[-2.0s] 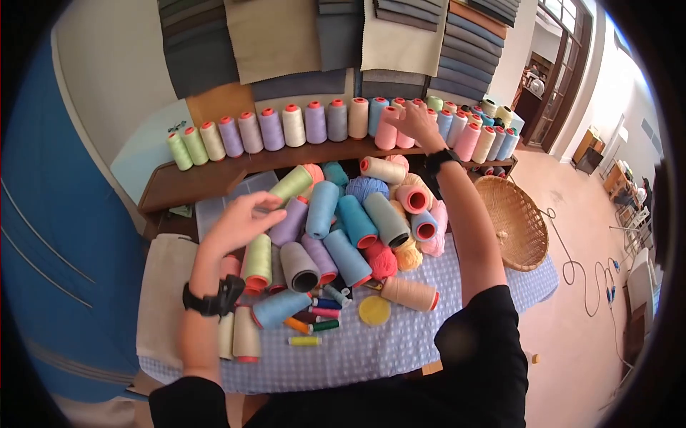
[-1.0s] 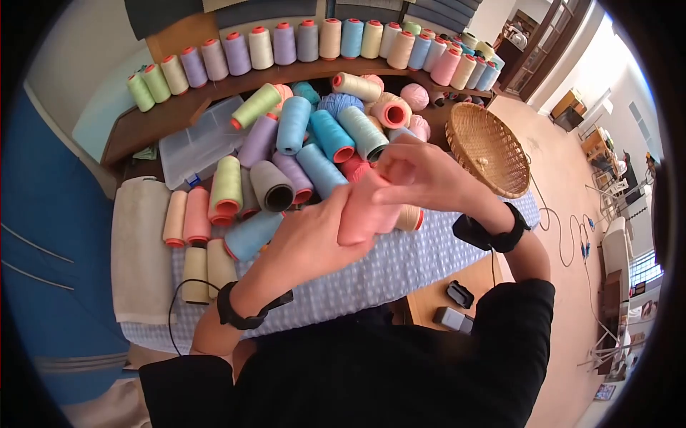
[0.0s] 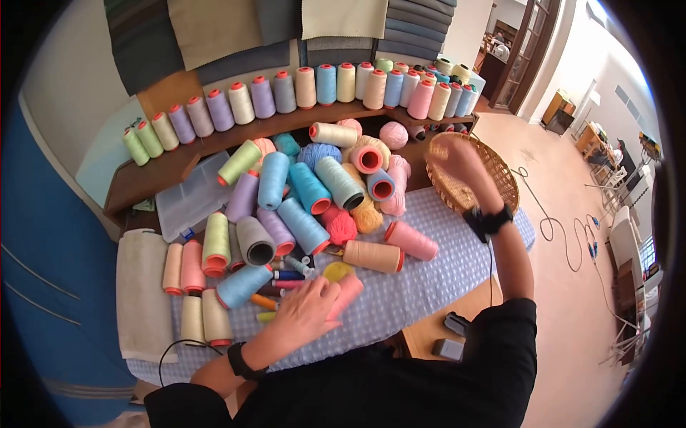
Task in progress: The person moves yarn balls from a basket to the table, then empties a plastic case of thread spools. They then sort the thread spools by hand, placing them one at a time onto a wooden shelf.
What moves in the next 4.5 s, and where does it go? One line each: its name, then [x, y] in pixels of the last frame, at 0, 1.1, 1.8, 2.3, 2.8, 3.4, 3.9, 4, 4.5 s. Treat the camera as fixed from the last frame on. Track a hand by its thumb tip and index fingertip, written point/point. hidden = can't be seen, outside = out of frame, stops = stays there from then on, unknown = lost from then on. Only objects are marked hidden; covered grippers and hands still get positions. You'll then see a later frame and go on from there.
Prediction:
pink thread cone: [420, 98] [420, 100] [428, 169] [404, 203] [370, 235] stops
beige thread cone: [438, 102] [438, 109] [435, 160] [428, 211] [427, 200] stops
grey thread cone: [453, 101] [453, 101] [453, 101] [453, 101] [453, 101] [448, 101] [446, 108] [429, 97] [314, 220]
blue thread cone: [465, 101] [465, 101] [465, 101] [465, 101] [465, 101] [462, 106] [410, 134] [395, 143] [284, 212]
left hand: [337, 322]/[333, 293] [348, 320]/[343, 282] [348, 321]/[342, 285] [345, 323]/[349, 290] [343, 320]/[352, 281] [349, 320]/[349, 274] [338, 321]/[345, 271] [338, 322]/[345, 273] [333, 323]/[333, 280]
right hand: [427, 158]/[436, 145] [415, 85]/[435, 81] [412, 142]/[419, 143] [389, 186]/[403, 179] [415, 144]/[424, 144] [442, 91]/[456, 86] [442, 94]/[457, 85] [428, 84]/[435, 80] [306, 214]/[294, 184]

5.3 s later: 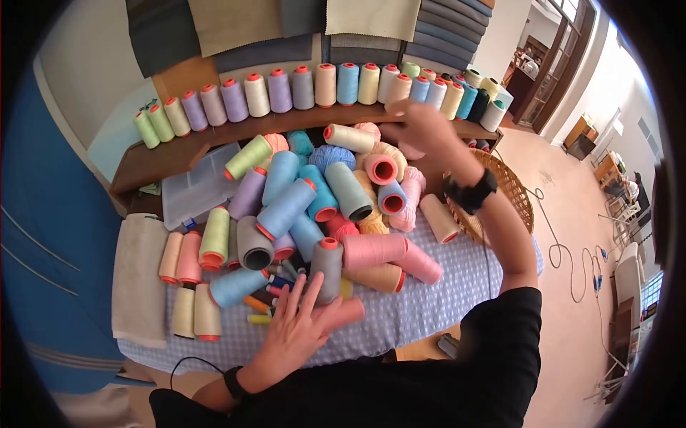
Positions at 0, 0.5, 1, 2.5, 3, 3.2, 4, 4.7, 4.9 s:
cream thread cone: [451, 101] [450, 102] [455, 107] [319, 169] stops
teal thread cone: [466, 102] [463, 109] [468, 115] [347, 150] stops
periwinkle thread cone: [418, 91] [418, 91] [418, 91] [420, 99] [403, 135] [424, 135] [426, 211] stops
white thread cone: [435, 94] [435, 94] [435, 94] [433, 104] [412, 148] stops
peach thread cone: [398, 92] [398, 92] [398, 92] [398, 92] [398, 92] [398, 92] [396, 96] [402, 161] [402, 161]
left hand: [324, 336]/[341, 300] [326, 336]/[347, 294] [320, 340]/[342, 297] [319, 340]/[329, 296] [322, 355]/[333, 308] [318, 358]/[326, 312] [320, 350]/[327, 305] [311, 344]/[314, 308] [299, 336]/[299, 300]
right hand: [381, 129]/[390, 115] [446, 97]/[458, 77] [455, 104]/[467, 92] [419, 95]/[433, 84] [413, 123]/[414, 126] [432, 115]/[429, 121] [395, 92]/[403, 77] [405, 122]/[417, 118] [417, 97]/[431, 84]

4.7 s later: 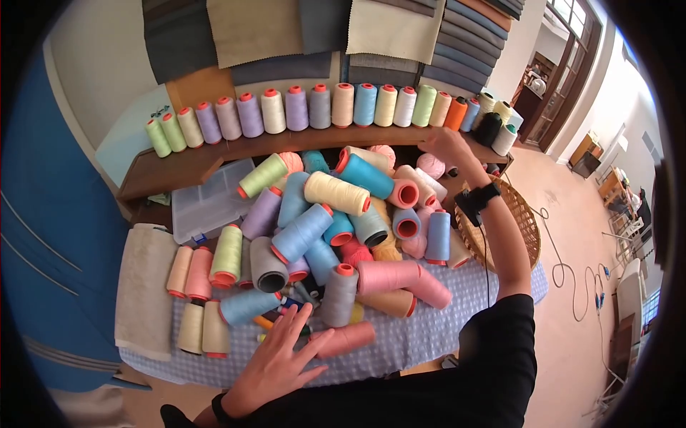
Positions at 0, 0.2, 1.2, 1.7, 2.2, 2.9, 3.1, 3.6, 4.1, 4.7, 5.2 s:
orange thread cone: [456, 113] [459, 107] hidden hidden [300, 159] stops
peach thread cone: [439, 108] [439, 108] [444, 123] [327, 140] [288, 219] [250, 216] stops
blue thread cone: [469, 114] [469, 114] [469, 114] [469, 114] [469, 114] [465, 117] [462, 120] [357, 115] [289, 223] [295, 199] [294, 194]
left hand: [324, 367]/[330, 333] [313, 359]/[315, 326] [307, 332]/[311, 307] [302, 339]/[305, 310] [269, 328]/[257, 291] [248, 298]/[236, 263] [238, 297]/[224, 266] [217, 315]/[194, 262] [167, 342]/[145, 290] [148, 275]/[137, 235] [168, 135]/[154, 116]
right hand: [422, 148]/[433, 143] [433, 122]/[447, 108] [447, 127]/[459, 116] [341, 139]/[342, 130] [294, 214]/[302, 193] [466, 109]/[472, 98] [469, 113]/[467, 102] [389, 111]/[388, 97] [320, 203]/[320, 182] [323, 199]/[320, 171] [336, 208]/[322, 168]

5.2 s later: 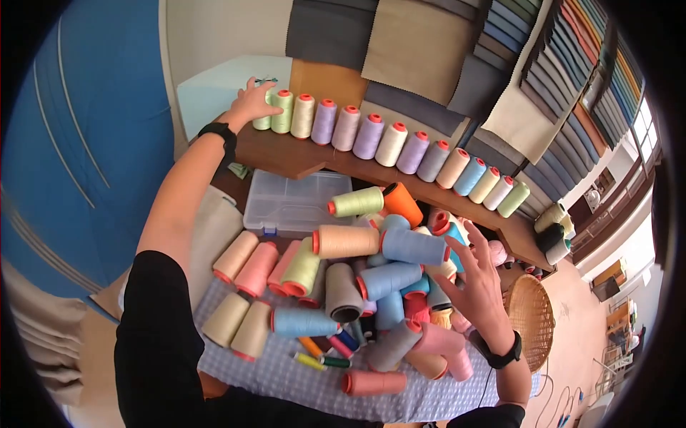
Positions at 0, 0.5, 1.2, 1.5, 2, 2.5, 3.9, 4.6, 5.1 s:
blue thread cone: [414, 247] [466, 224] [471, 222] [479, 233] stops
light green thread cone: [262, 113] [250, 133] [260, 236] stops
light green thread cone: [282, 112] [268, 129] [266, 263] stops
cream thread cone: [302, 116] [302, 116] [302, 116] [302, 116] [301, 125] [300, 158] [303, 244] stops
lavender thread cone: [324, 122] [324, 122] [324, 122] [324, 122] [324, 122] [321, 152] [323, 285] stops
pale mauve thread cone: [345, 128] [345, 128] [345, 128] [345, 128] [345, 128] [345, 128] [345, 128] [346, 132] [318, 199]
lavender thread cone: [369, 137] [369, 137] [369, 137] [369, 137] [369, 137] [367, 137] [351, 342] [427, 293] [431, 303]
ivory thread cone: [391, 144] [391, 144] [391, 144] [391, 144] [391, 144] [388, 153] [370, 354] [366, 337] [366, 337]
left hand: [280, 112]/[271, 85] [269, 123]/[257, 108] [299, 268]/[289, 232] [309, 222]/[297, 189] [340, 122]/[326, 103] [322, 152]/[308, 134] [340, 213]/[339, 169] [357, 129]/[350, 113] [364, 190]/[369, 163]
right hand: [442, 274]/[452, 238] [476, 242]/[485, 223] [471, 238]/[479, 219] [488, 224]/[491, 229] [446, 168]/[456, 155] [366, 131]/[385, 123] [359, 336]/[374, 328] [451, 293]/[454, 275] [463, 290]/[470, 281]

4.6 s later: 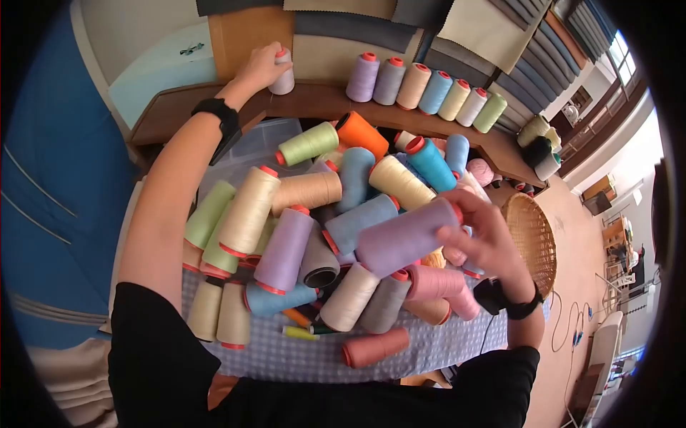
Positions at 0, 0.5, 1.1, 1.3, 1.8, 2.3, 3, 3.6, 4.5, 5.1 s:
pale mauve thread cone: [281, 73] [263, 153] [249, 166] [253, 158] hidden hidden hidden hidden hidden hidden
lavender thread cone: [407, 235] [416, 243] stops
lavender thread cone: [362, 78] [362, 78] [362, 80] [367, 82] [398, 161] [376, 168] [370, 166] stops
grey thread cone: [388, 81] [388, 81] [384, 90] [387, 93] [426, 161] [458, 239] [455, 249] stops
peach thread cone: [413, 87] [413, 87] [413, 87] [413, 87] [413, 87] [413, 87] [413, 87] [412, 95] [427, 152] [414, 153]
sky blue thread cone: [434, 92] [434, 92] [434, 92] [434, 92] [434, 92] [434, 92] [434, 92] [436, 95] [457, 167] [456, 187]
pale yellow thread cone: [453, 100] [453, 100] [453, 100] [453, 100] [453, 100] [453, 100] [453, 101] [496, 127] [481, 214] [483, 213]
white thread cone: [471, 107] [471, 107] [471, 107] [471, 107] [471, 107] [471, 107] [467, 115] [476, 159] [481, 239] [484, 237]
left hand: [292, 65]/[280, 51] [310, 130]/[310, 98] [284, 147]/[271, 123] [269, 138]/[263, 120] [393, 190]/[380, 154] [365, 183]/[365, 146] [397, 147]/[408, 100] [448, 97]/[431, 81] [474, 149]/[439, 132] [440, 144]/[407, 132]
right hand: [435, 235]/[436, 210] [450, 225]/[458, 212] [351, 62]/[382, 61] [366, 69]/[389, 70] [432, 111]/[418, 130] [472, 195]/[466, 192] [449, 96]/[466, 87] [506, 118]/[505, 119] [486, 199]/[487, 194] [487, 108]/[497, 99]

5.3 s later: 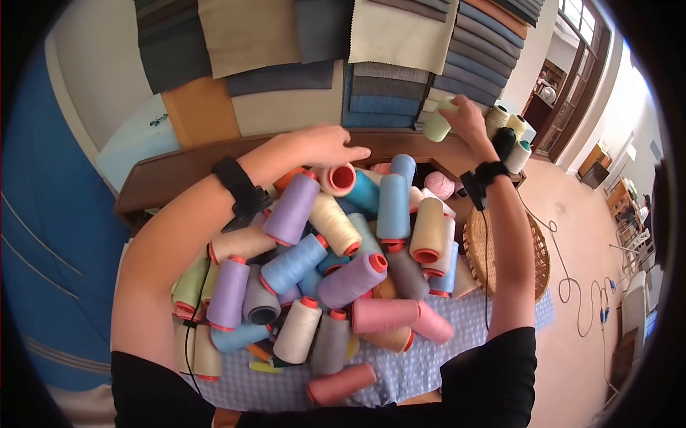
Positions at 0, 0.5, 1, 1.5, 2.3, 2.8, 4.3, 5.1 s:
coral thread cone: [342, 384] [342, 384] [342, 384] [342, 384] [340, 388] [331, 396] [141, 164] [144, 151]
light green thread cone: [439, 121] [269, 163] [124, 268] [120, 231] [128, 160] [133, 152] [126, 153] [126, 153]
left hand: [367, 157]/[342, 148] [279, 223]/[277, 177] [124, 269]/[127, 252] [115, 216]/[121, 205] [136, 160]/[129, 157] [140, 155]/[131, 154] [148, 174]/[142, 175] [152, 166]/[142, 166]
right hand: [440, 112]/[452, 104] [324, 237]/[368, 208] outside/[273, 404] [276, 410]/[270, 380] [344, 399]/[336, 367] [331, 408]/[327, 383] [298, 375]/[300, 349] [307, 359]/[302, 327]

